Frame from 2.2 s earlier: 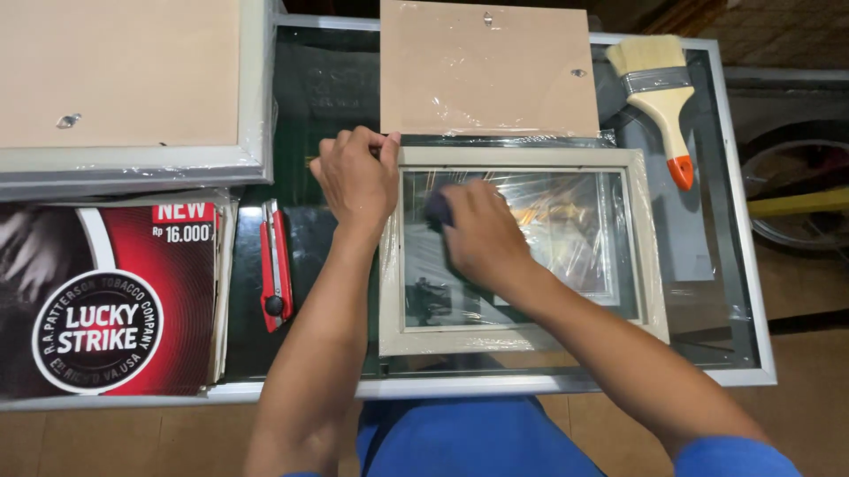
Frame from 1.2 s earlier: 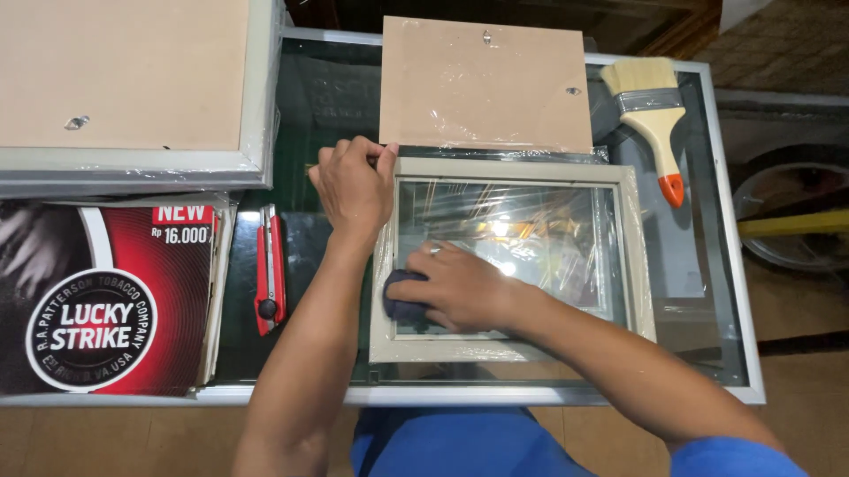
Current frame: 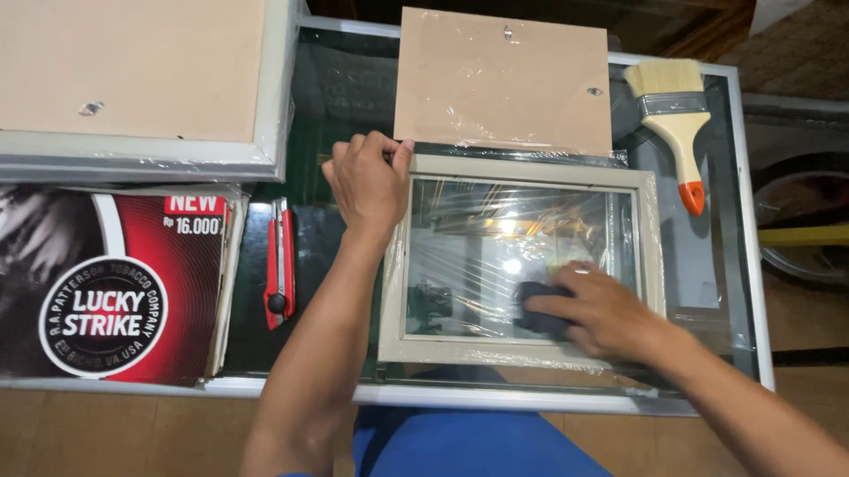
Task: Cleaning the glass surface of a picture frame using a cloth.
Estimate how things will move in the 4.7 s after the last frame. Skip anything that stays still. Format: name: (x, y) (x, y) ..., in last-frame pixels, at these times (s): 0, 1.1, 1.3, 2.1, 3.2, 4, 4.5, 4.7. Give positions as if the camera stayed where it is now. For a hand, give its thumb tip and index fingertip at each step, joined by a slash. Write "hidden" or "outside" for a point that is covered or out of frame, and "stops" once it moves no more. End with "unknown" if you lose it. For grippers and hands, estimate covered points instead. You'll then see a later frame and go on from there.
dark blue cloth: (541, 309) (513, 213) (615, 209) (435, 329) (642, 328) (637, 319) (458, 269) (622, 240)
right hand: (568, 319)/(531, 304) (518, 227)/(512, 202) (605, 213)/(629, 197) (456, 347)/(426, 325) (645, 342)/(639, 334) (649, 335)/(626, 308) (464, 286)/(453, 262) (613, 247)/(634, 233)

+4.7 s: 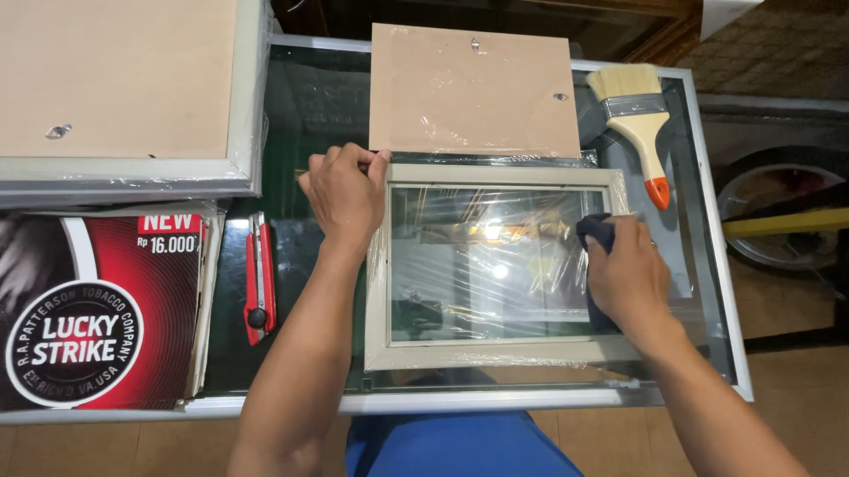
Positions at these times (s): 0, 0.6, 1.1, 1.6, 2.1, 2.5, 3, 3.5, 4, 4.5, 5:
dark blue cloth: (596, 238) (537, 225) (394, 201) (599, 217) (422, 199) (545, 207) (401, 272) (501, 235) (494, 251) (431, 191) (591, 224)
left hand: (386, 155)/(373, 168) (387, 156)/(374, 168) (387, 159)/(372, 168) (390, 156)/(378, 170) (390, 157)/(376, 168) (389, 156)/(376, 167) (388, 157)/(375, 168) (483, 213)/(506, 174) (500, 230)/(500, 199) (434, 188)/(411, 173) (593, 224)/(587, 210)
right hand: (588, 245)/(606, 231) (534, 237)/(541, 218) (403, 222)/(401, 197) (593, 224)/(614, 211) (422, 224)/(426, 201) (541, 221)/(551, 201) (420, 295)/(411, 274) (517, 209)/(507, 190) (535, 221)/(541, 168) (613, 201)/(622, 175) (612, 206)/(618, 174)

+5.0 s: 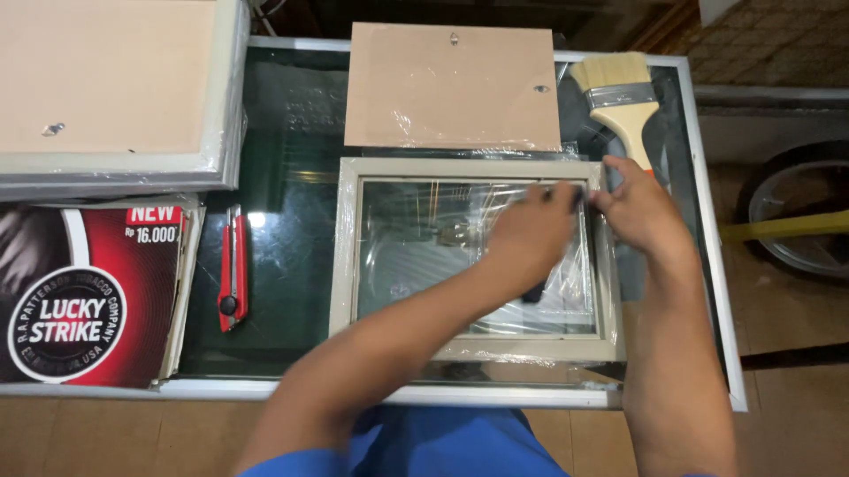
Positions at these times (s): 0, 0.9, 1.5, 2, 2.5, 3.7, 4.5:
dark blue cloth: (564, 219) (413, 261) (544, 252) (464, 230) (517, 241) (589, 220) (512, 205)
left hand: (565, 218)/(560, 205) (393, 292)/(409, 220) (525, 238)/(533, 231) (451, 223)/(452, 207) (486, 245)/(507, 214) (589, 243)/(592, 200) (498, 223)/(505, 183)

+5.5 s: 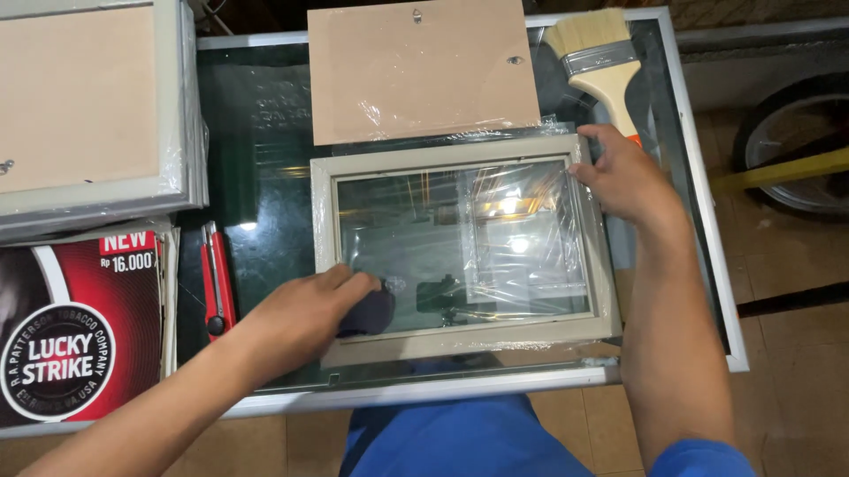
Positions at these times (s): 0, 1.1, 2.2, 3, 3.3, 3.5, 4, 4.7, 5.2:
dark blue cloth: (370, 311) (484, 246) (554, 201) (567, 166) (591, 265) (525, 301) (475, 277) (385, 265) (556, 218)
left hand: (332, 312)/(368, 287) (459, 234)/(495, 213) (533, 198)/(555, 174) (546, 178)/(543, 153) (554, 268)/(580, 244) (495, 282)/(536, 269) (445, 271)/(483, 250) (349, 272)/(381, 243) (534, 213)/(557, 193)

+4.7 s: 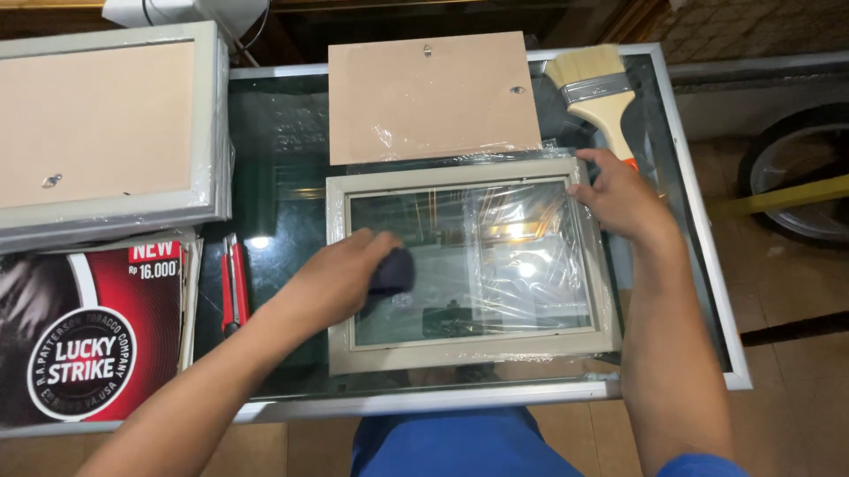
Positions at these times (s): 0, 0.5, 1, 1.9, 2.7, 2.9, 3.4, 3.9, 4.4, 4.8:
dark blue cloth: (393, 272) (557, 231) (504, 212) (554, 194) (555, 261) (531, 260) (500, 299) (471, 310) (438, 312) (408, 265)
left hand: (358, 277)/(390, 250) (535, 226)/(557, 208) (485, 207)/(506, 183) (529, 196)/(545, 169) (522, 268)/(544, 248) (504, 267)/(520, 240) (469, 294)/(493, 275) (438, 303)/(464, 281) (402, 310)/(422, 293) (374, 268)/(391, 246)

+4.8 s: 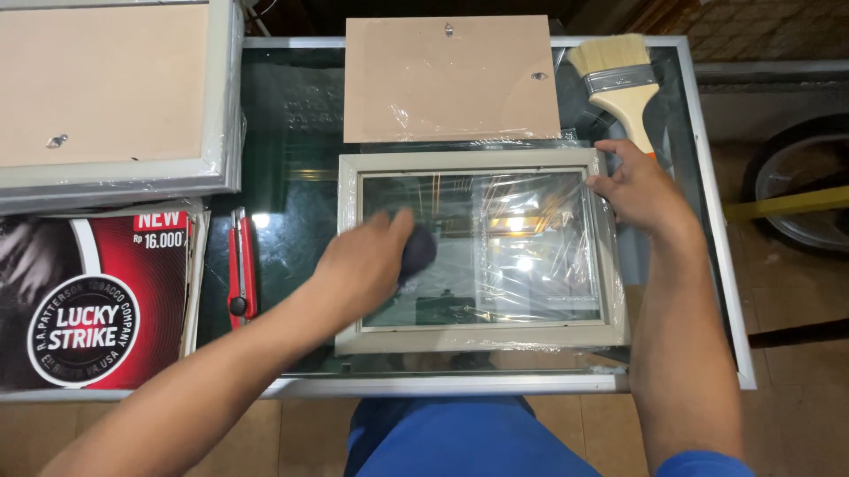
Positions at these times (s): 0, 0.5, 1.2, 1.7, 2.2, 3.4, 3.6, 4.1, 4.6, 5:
dark blue cloth: (417, 252) (535, 284) (420, 261) (566, 246) (484, 230) (601, 184) (607, 275) (554, 247) (547, 216) (407, 215)
left hand: (382, 253)/(400, 232) (516, 272)/(538, 260) (395, 259)/(406, 238) (548, 243)/(557, 225) (458, 225)/(489, 206) (566, 192)/(571, 177) (567, 269)/(587, 255) (533, 232)/(569, 207) (367, 148)/(361, 153) (367, 153)/(361, 158)
right hand: (596, 183)/(600, 150) (597, 181)/(600, 148) (594, 182)/(599, 147) (597, 181)/(603, 149) (598, 186)/(601, 152) (611, 189)/(604, 149) (602, 179)/(607, 148) (529, 257)/(525, 188) (552, 248)/(549, 189) (408, 249)/(412, 196)

